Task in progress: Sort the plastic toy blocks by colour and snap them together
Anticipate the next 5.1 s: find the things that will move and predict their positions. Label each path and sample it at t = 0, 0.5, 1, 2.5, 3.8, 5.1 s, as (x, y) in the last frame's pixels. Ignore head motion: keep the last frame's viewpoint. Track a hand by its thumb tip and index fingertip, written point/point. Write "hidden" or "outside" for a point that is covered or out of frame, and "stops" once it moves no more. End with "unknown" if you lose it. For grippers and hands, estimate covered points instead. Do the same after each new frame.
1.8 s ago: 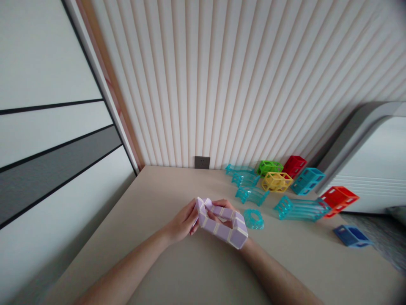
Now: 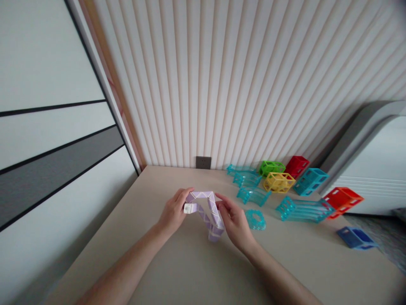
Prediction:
purple and white snake twist puzzle: (214, 219) (209, 211) (210, 205) (210, 199) (220, 203) (218, 189)
left hand: (186, 200)/(194, 190) (194, 206)/(203, 195) (194, 207)/(202, 199) (202, 210)/(207, 206) (202, 209)/(204, 207) (192, 201)/(201, 190)
right hand: (219, 203)/(213, 194) (211, 208)/(209, 215) (215, 211)/(213, 200) (210, 212)/(206, 205) (219, 210)/(211, 207) (230, 202)/(225, 199)

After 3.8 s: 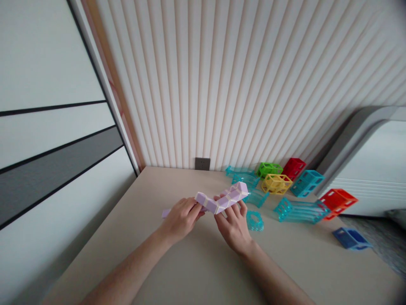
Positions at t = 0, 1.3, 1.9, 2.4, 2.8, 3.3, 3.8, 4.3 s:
purple and white snake twist puzzle: (219, 204) (217, 190) (217, 190) (216, 195) (215, 197) (208, 213) (207, 218) (205, 212)
left hand: (201, 210)/(203, 208) (191, 202)/(200, 191) (192, 202)/(195, 191) (194, 202)/(197, 195) (191, 201)/(195, 193) (197, 207)/(205, 198) (199, 210)/(205, 204) (196, 207)/(203, 204)
right hand: (218, 211)/(210, 208) (228, 203)/(224, 200) (226, 208)/(218, 205) (236, 206)/(217, 203) (236, 215)/(217, 208) (219, 232)/(208, 223) (216, 233)/(205, 217) (216, 222)/(208, 209)

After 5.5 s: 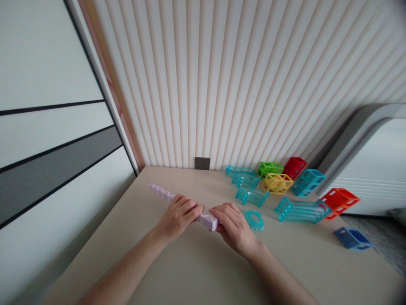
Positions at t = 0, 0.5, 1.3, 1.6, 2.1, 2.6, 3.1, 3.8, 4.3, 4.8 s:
purple and white snake twist puzzle: (204, 219) (201, 211) (197, 205) (212, 191) (184, 180) (163, 184) (139, 205) (149, 183) (157, 184) (192, 207)
left hand: (202, 216)/(204, 209) (194, 205)/(201, 203) (192, 202)/(202, 197) (199, 210)/(201, 200) (203, 205)/(201, 208) (197, 202)/(190, 194) (204, 210)/(203, 205) (201, 206)/(198, 204) (184, 193)/(187, 181) (156, 191)/(155, 178)
right hand: (213, 227)/(208, 213) (210, 223)/(207, 211) (206, 216)/(203, 230) (215, 205)/(206, 210) (205, 216)/(203, 201) (207, 219)/(204, 217) (211, 205)/(203, 210) (207, 216)/(202, 206) (213, 209)/(208, 205) (261, 220)/(256, 227)

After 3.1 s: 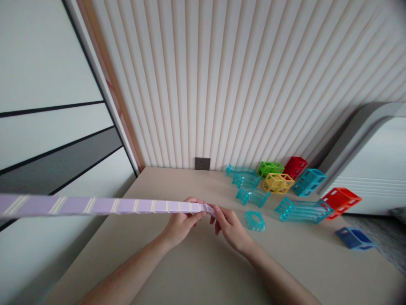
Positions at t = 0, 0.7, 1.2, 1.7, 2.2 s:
purple and white snake twist puzzle: (140, 206) (149, 184) (158, 185) (192, 208) (265, 259)
left hand: (205, 211)/(204, 206) (202, 207)/(199, 205) (185, 194)/(188, 182) (157, 193)/(155, 179) (208, 249)/(207, 238)
right hand: (212, 206)/(203, 211) (208, 217)/(202, 206) (214, 210)/(209, 206) (262, 221)/(257, 227) (362, 275)/(359, 290)

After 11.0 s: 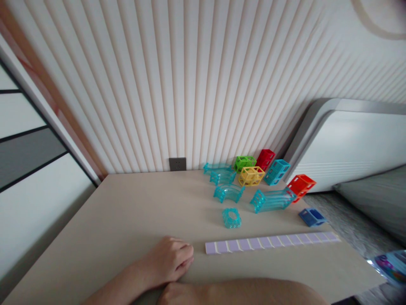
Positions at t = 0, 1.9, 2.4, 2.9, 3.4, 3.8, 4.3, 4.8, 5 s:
purple and white snake twist puzzle: (274, 242) (274, 242) (274, 242) (274, 242) (274, 242) (272, 250) (274, 258) (283, 280) (256, 262)
left hand: (187, 257)/(183, 263) (186, 257)/(183, 263) (187, 258)/(182, 264) (187, 255)/(186, 261) (190, 255)/(187, 261) (196, 259)/(194, 263) (197, 246)/(200, 239) (190, 242)/(197, 229) (176, 235)/(175, 223)

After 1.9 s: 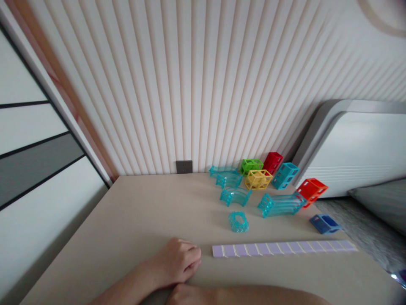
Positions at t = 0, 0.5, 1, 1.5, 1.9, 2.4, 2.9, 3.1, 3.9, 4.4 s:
purple and white snake twist puzzle: (285, 248) (285, 248) (285, 248) (285, 248) (282, 255) (284, 263) (294, 284) (266, 265) (198, 136) (186, 152)
left hand: (194, 259)/(191, 264) (195, 259)/(190, 265) (195, 257)/(194, 263) (198, 257)/(195, 263) (204, 261)/(202, 264) (205, 248)/(208, 241) (199, 243)/(205, 231) (185, 236)/(184, 224) (160, 157)/(159, 170) (151, 169)/(157, 182)

